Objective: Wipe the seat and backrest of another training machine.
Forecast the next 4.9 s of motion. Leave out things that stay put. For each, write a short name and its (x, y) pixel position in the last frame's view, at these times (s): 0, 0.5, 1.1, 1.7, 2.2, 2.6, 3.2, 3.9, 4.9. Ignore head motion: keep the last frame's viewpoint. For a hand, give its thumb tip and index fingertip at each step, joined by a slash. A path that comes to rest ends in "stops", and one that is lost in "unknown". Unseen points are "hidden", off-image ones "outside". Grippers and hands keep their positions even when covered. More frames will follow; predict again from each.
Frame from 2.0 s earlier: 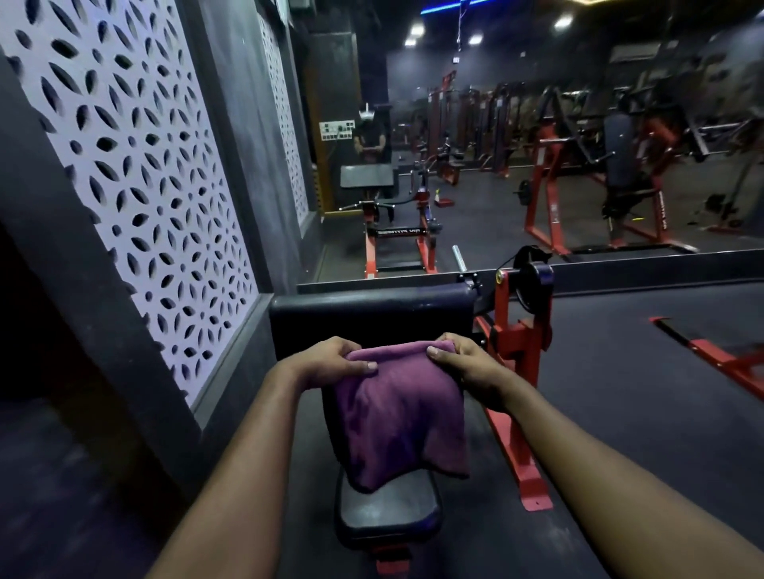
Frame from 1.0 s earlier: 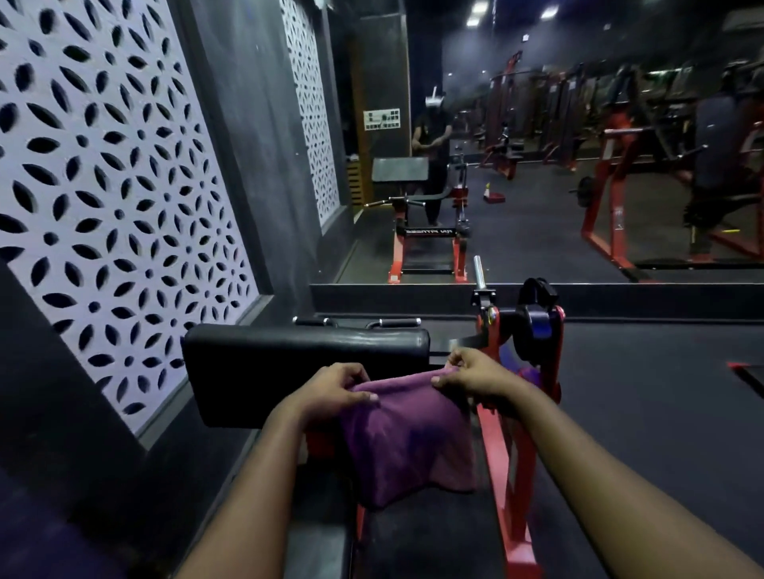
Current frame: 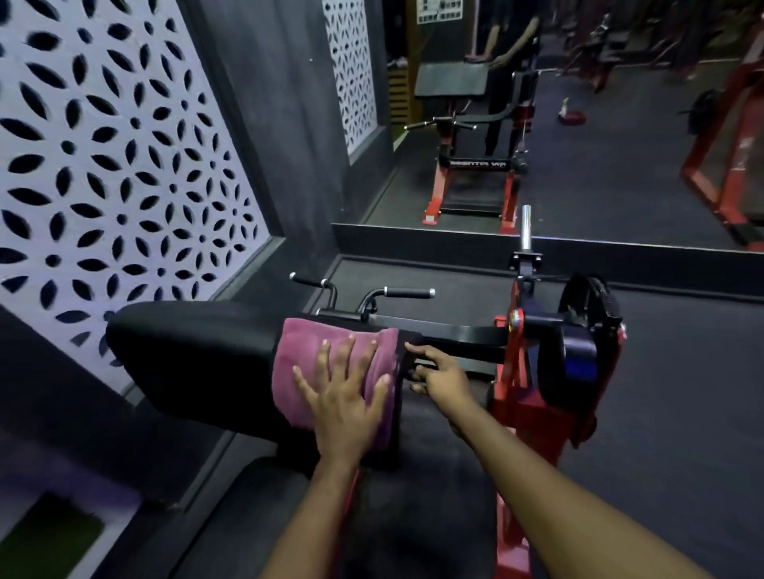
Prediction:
pink cleaning cloth: (335, 372) (341, 368) (328, 368) (313, 366) (332, 288) (336, 367) (324, 359) (289, 353) (258, 350)
left hand: (385, 375)/(372, 344) (394, 363)/(378, 340) (367, 351)/(359, 334) (284, 336)/(295, 316) (306, 281)/(297, 247) (324, 323)/(329, 298) (371, 342)/(359, 336) (347, 355)/(330, 335) (303, 353)/(294, 328)
right hand: (419, 375)/(403, 351) (421, 374)/(403, 349) (416, 368)/(402, 348) (330, 328)/(350, 317) (367, 212)/(360, 208) (360, 350)/(368, 334) (409, 346)/(397, 348) (421, 356)/(396, 345) (413, 356)/(407, 363)

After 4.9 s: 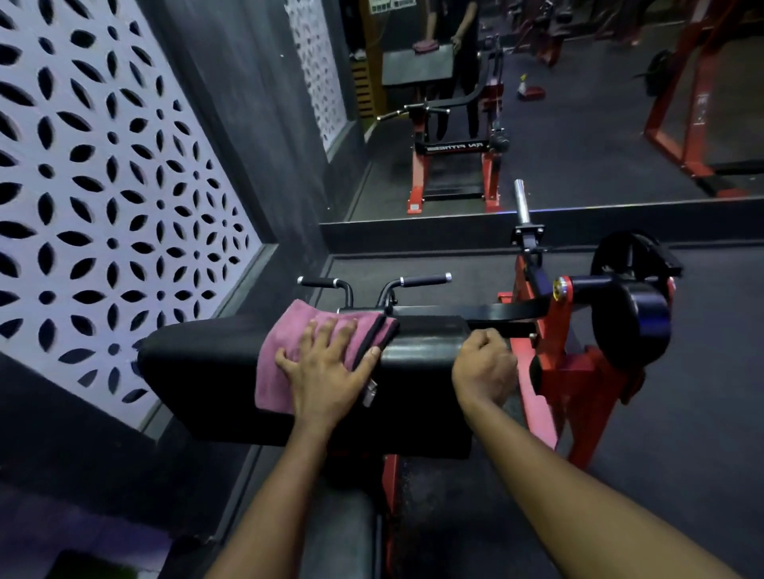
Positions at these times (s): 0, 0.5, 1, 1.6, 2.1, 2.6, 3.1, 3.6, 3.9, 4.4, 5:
pink cleaning cloth: (320, 355) (301, 351) (320, 355) (276, 353) (266, 353) (265, 360) (257, 341) (197, 301) (209, 316) (178, 329) (225, 366)
left hand: (371, 350)/(350, 327) (357, 346)/(334, 320) (370, 343)/(346, 324) (307, 340)/(293, 330) (300, 345)/(289, 322) (228, 347)/(219, 351) (210, 325)/(195, 313) (136, 253)/(145, 257) (159, 306)/(176, 282) (169, 315)/(147, 294) (207, 345)/(193, 316)
right hand: (486, 336)/(476, 344) (487, 343)/(479, 352) (484, 342)/(471, 352) (484, 337)/(478, 346) (477, 338)/(480, 345) (281, 336)/(339, 328) (297, 312)/(331, 308) (223, 303)/(235, 312) (253, 300)/(273, 275) (223, 332)/(216, 282) (232, 305)/(253, 306)

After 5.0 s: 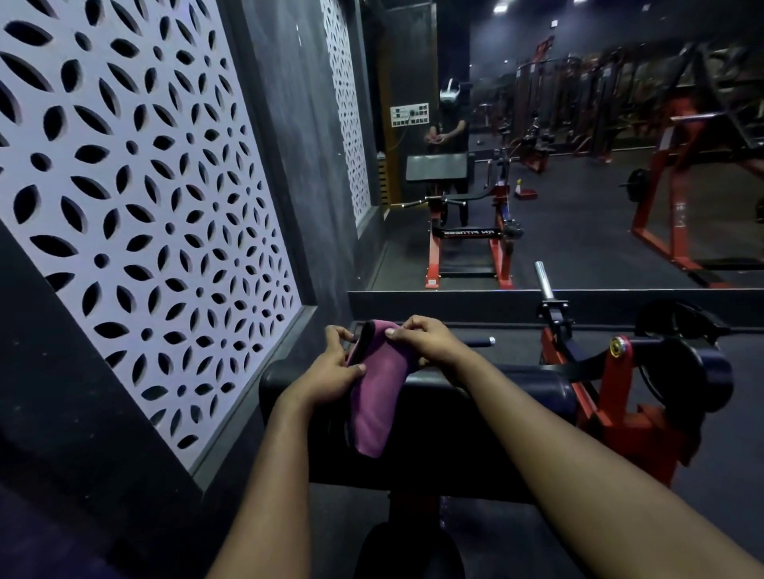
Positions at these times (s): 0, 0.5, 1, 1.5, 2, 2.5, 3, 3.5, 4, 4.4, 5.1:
pink cleaning cloth: (375, 384) (413, 400) (403, 370) (390, 358) (327, 361) (295, 363) (277, 364) (286, 374) (279, 385) (307, 415) (333, 414)
left hand: (360, 365)/(350, 341) (415, 369)/(404, 347) (434, 377)/(408, 356) (418, 367)/(403, 353) (354, 365)/(340, 360) (311, 367)/(306, 357) (293, 372)/(284, 355) (303, 375)/(288, 358) (290, 377)/(262, 366) (307, 400)/(272, 407) (336, 396)/(299, 396)
right hand: (385, 333)/(400, 335) (453, 366)/(459, 368) (466, 376)/(466, 372) (465, 377)/(468, 376) (462, 372)/(465, 373) (397, 370)/(402, 366) (396, 372)/(403, 367) (397, 373)/(404, 367) (395, 374)/(401, 367) (397, 378)/(402, 370) (408, 373)/(411, 369)

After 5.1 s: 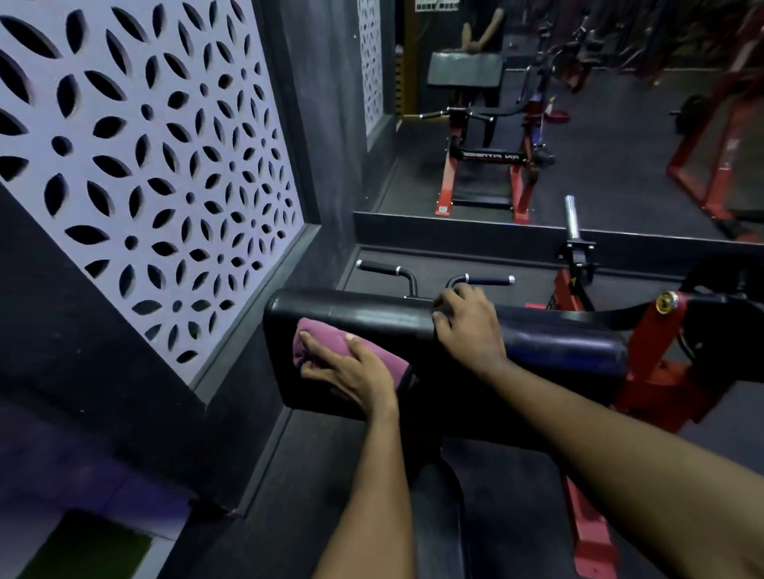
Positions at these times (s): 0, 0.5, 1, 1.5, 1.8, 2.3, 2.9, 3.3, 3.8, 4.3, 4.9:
pink cleaning cloth: (349, 353) (396, 356) (532, 364) (583, 354) (513, 343) (435, 338) (347, 329) (495, 369) (600, 386) (588, 390) (581, 393)
left hand: (353, 335)/(309, 331) (397, 339)/(352, 343) (537, 352)/(491, 345) (595, 332)/(562, 324) (514, 322)/(485, 315) (433, 318)/(408, 303) (351, 313)/(321, 307) (491, 347)/(459, 342) (593, 361)/(558, 364) (570, 378)/(541, 378) (565, 376)/(535, 378)
right hand: (437, 316)/(439, 310) (482, 326)/(470, 317) (573, 328)/(555, 328) (580, 329)/(569, 329) (571, 313)/(544, 319) (491, 314)/(475, 313) (480, 311)/(476, 318) (505, 312)/(491, 314) (564, 334)/(536, 325) stops

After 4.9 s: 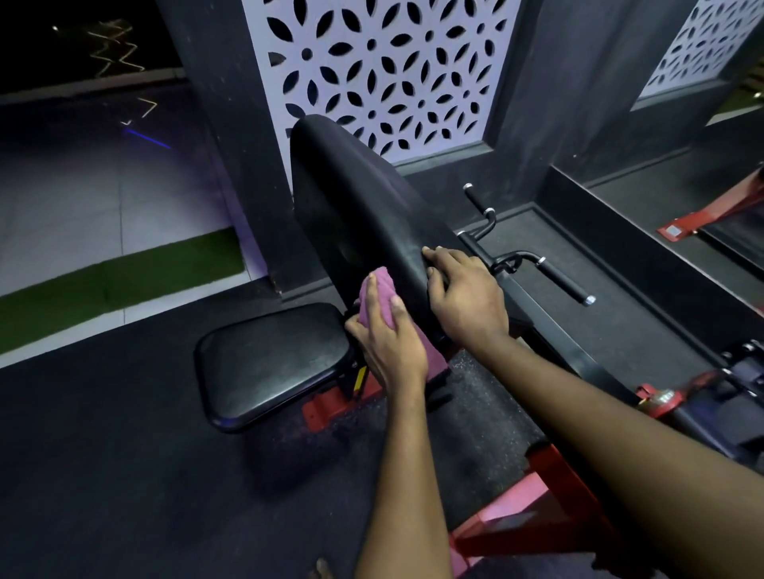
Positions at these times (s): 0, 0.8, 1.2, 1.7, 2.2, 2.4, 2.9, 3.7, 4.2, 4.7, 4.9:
pink cleaning cloth: (399, 325) (383, 360) (386, 386) (385, 344) (389, 276) (391, 282) (359, 259) (364, 294) (362, 336) (363, 306) (362, 258)
left hand: (395, 297)/(371, 275) (372, 335)/(353, 329) (368, 357)/(361, 349) (371, 319)/(349, 313) (378, 244)/(359, 225) (386, 255)/(356, 242) (348, 238)/(327, 246) (365, 275)/(340, 272) (358, 320)/(340, 320) (355, 285)/(336, 280) (362, 243)/(335, 230)
right hand: (434, 268)/(427, 251) (433, 267)/(428, 251) (433, 267)/(429, 251) (438, 265)/(430, 253) (439, 264)/(431, 254) (437, 265)/(430, 254) (436, 264)/(430, 253) (432, 264)/(430, 266) stops

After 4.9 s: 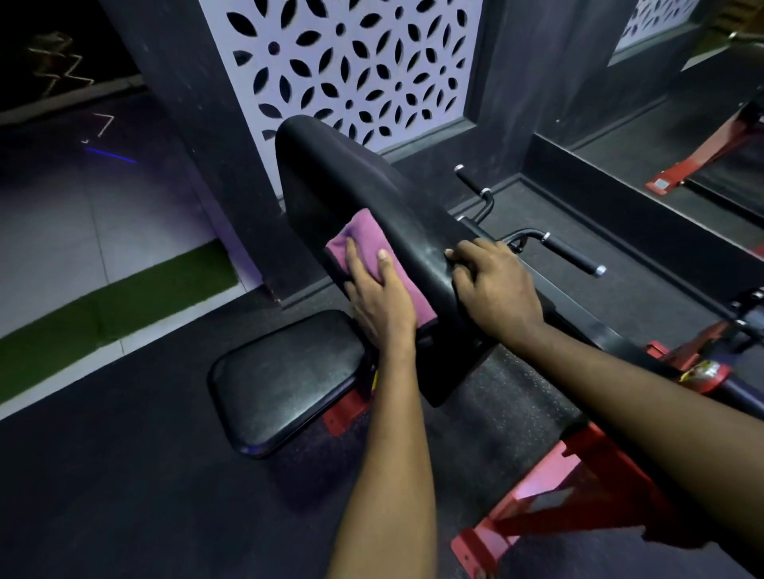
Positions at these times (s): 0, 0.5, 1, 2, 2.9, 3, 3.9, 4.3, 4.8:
pink cleaning cloth: (380, 267) (345, 210) (329, 206) (365, 326) (328, 171) (334, 178) (295, 183) (294, 148) (303, 163)
left hand: (378, 253)/(346, 241) (356, 192)/(317, 182) (334, 186)/(302, 181) (357, 309)/(339, 310) (330, 146)/(308, 135) (339, 153)/(315, 144) (290, 163)/(270, 163) (299, 126)/(274, 121) (310, 141)/(282, 135)
right hand: (457, 264)/(451, 263) (447, 234)/(429, 225) (411, 206)/(397, 194) (406, 204)/(394, 194) (411, 204)/(396, 195) (412, 205)/(396, 195) (357, 161)/(349, 160) (370, 168)/(355, 162) (365, 170)/(355, 163)

